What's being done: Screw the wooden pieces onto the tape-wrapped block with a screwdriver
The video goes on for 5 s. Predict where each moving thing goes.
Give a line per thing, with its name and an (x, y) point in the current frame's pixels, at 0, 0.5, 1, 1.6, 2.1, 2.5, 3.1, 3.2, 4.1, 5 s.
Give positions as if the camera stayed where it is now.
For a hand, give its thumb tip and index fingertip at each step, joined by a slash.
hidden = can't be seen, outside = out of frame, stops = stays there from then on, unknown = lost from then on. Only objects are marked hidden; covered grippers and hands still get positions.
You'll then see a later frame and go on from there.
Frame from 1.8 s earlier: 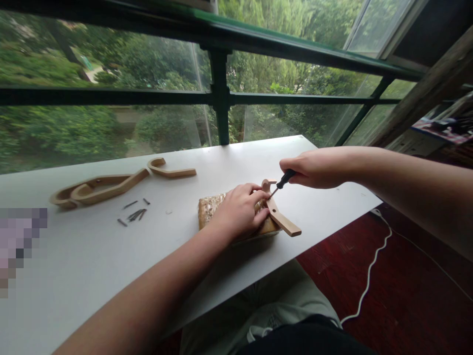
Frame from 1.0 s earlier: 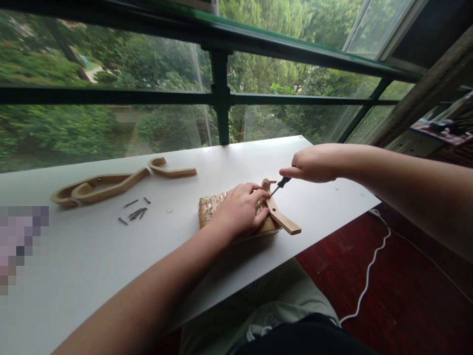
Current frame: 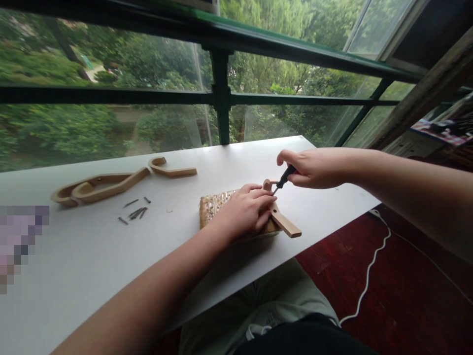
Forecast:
black-handled screwdriver: (285, 177) (286, 176) (285, 182) (287, 177) (285, 180) (284, 182) (295, 168) (299, 167) (282, 180) (272, 179)
curved wooden piece with holes: (278, 215) (277, 215) (277, 214) (277, 214) (277, 215) (277, 215) (277, 215) (277, 215) (277, 215) (267, 214)
left hand: (271, 211)/(279, 202) (272, 212)/(280, 203) (272, 212)/(279, 204) (272, 212)/(279, 204) (272, 211)/(279, 203) (271, 212)/(279, 203) (268, 213)/(274, 197) (269, 213)/(273, 194) (268, 211)/(273, 197) (255, 212)/(262, 200)
right hand: (291, 179)/(282, 166) (296, 172)/(289, 171) (285, 173)/(302, 175) (299, 176)/(291, 173) (290, 180)/(289, 172) (289, 175)/(301, 173) (305, 164)/(305, 160) (310, 165)/(306, 158) (273, 185)/(271, 179) (264, 185)/(264, 182)

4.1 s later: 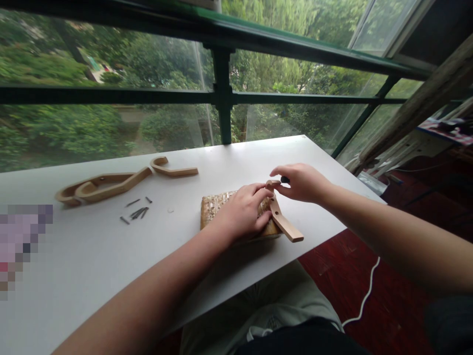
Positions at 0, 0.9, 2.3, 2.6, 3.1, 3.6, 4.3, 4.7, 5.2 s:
black-handled screwdriver: (285, 180) (274, 180) (272, 184) (270, 179) (265, 178) stops
curved wooden piece with holes: (279, 216) (269, 215) (252, 227) stops
small dark screw: hidden hidden hidden (117, 223) (178, 218) (250, 212) (249, 218) stops
left hand: (269, 212)/(275, 198) (257, 213)/(264, 200) (128, 226)/(118, 218) (130, 225)/(120, 221) (186, 213)/(172, 209) (248, 213)/(248, 211) (247, 221)/(252, 218) (250, 224)/(255, 222) (250, 222)/(255, 223)
right hand: (275, 186)/(273, 179) (265, 186)/(266, 182) (267, 175)/(265, 178) (262, 178)/(262, 181) (257, 182)/(257, 186) stops

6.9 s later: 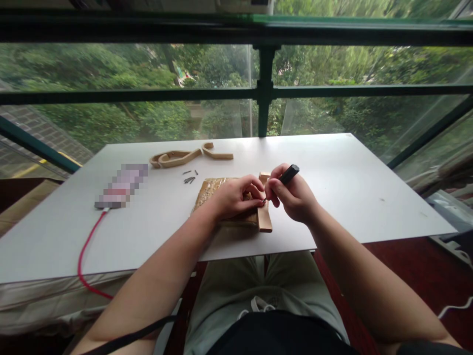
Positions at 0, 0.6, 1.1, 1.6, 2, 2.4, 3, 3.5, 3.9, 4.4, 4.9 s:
black-handled screwdriver: (285, 177) (279, 176) (278, 178) (282, 171) (276, 174) (270, 178) (278, 186) stops
left hand: (264, 205)/(262, 194) (259, 204)/(263, 195) (260, 201)/(265, 194) (288, 179)/(282, 165) (277, 179)/(278, 165) (273, 181)/(276, 174) (257, 188)/(269, 185) (258, 201)/(270, 201) (266, 220)/(269, 206) (272, 224)/(268, 211) (274, 230)/(268, 214)
right hand: (273, 182)/(276, 182) (273, 192)/(269, 183) (270, 194)/(271, 184) (267, 193)/(271, 184) (276, 197)/(278, 170) (284, 182)/(271, 174) (285, 185)/(295, 181) (284, 174)/(297, 182) (281, 174)/(294, 184) (284, 179)/(289, 182) (288, 188)/(281, 186)

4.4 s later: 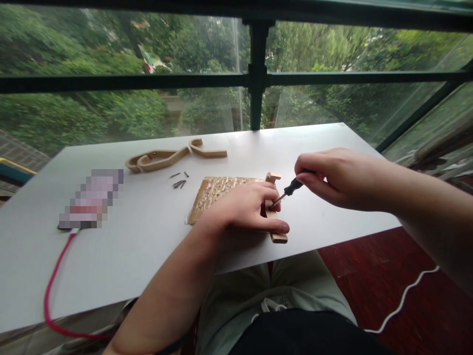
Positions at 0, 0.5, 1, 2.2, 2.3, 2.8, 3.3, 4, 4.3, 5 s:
black-handled screwdriver: (292, 187) (294, 189) (294, 188) (305, 218) (291, 228) (286, 230) (290, 222) (285, 224) (286, 225) (287, 191)
curved wooden piece with holes: (274, 213) (274, 212) (273, 211) (269, 214) (268, 214) (266, 216) stops
left hand: (288, 231)/(279, 215) (293, 238)/(279, 218) (285, 221)/(279, 215) (270, 212)/(277, 212) (266, 211)/(278, 211) (262, 211)/(276, 212) (265, 211)/(273, 212) (266, 215)/(269, 213) (262, 209)/(271, 213) (259, 206)/(269, 213)
right hand: (301, 179)/(304, 182) (308, 190)/(298, 188) (308, 191)/(294, 189) (309, 225)/(306, 232) (293, 237)/(288, 239) (267, 241)/(271, 237) (278, 231)/(274, 224) (268, 236)/(272, 225) (277, 235)/(274, 226) (293, 189)/(290, 180)

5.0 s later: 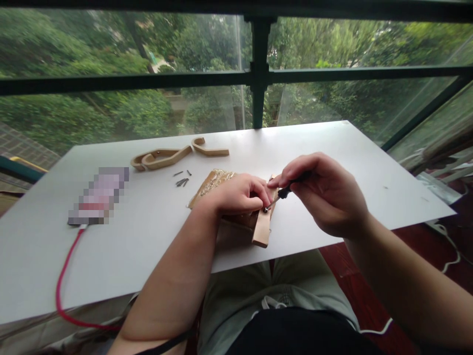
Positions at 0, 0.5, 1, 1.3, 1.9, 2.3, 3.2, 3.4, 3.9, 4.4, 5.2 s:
black-handled screwdriver: (286, 189) (282, 189) (276, 194) (279, 191) (282, 190) (278, 185) (282, 181) (282, 180) (278, 185) (278, 183) (275, 181)
left hand: (259, 205)/(269, 211) (260, 202)/(268, 211) (266, 201)/(267, 210) (264, 201)/(267, 211) (262, 202)/(268, 212) (262, 202)/(269, 212) (270, 213)/(270, 207) (274, 210)/(271, 207) (269, 213)/(266, 211) (265, 205)/(270, 208) (268, 209)/(272, 209)
right hand: (293, 188)/(289, 178) (287, 188)/(282, 178) (284, 192)/(285, 191) (291, 191)/(295, 186) (285, 200)/(277, 189) (287, 194)/(269, 173) (272, 187)/(291, 184) (273, 186)/(287, 181) (282, 187)/(270, 179) (272, 174)/(280, 179) (278, 188)/(266, 168)

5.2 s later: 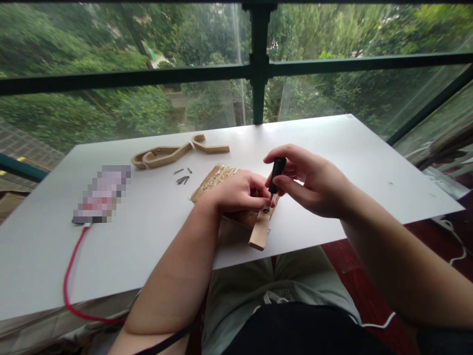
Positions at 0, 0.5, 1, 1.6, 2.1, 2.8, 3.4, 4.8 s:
black-handled screwdriver: (276, 177) (279, 177) (283, 176) (285, 184) (280, 179) (281, 180) (284, 186) (288, 186)
right hand: (279, 184)/(266, 164) (271, 188)/(277, 164) (277, 187)/(281, 166) (288, 186)/(283, 178) (278, 180)/(272, 170) (284, 191)/(279, 169) (285, 200)/(285, 178) (275, 195)/(289, 189)

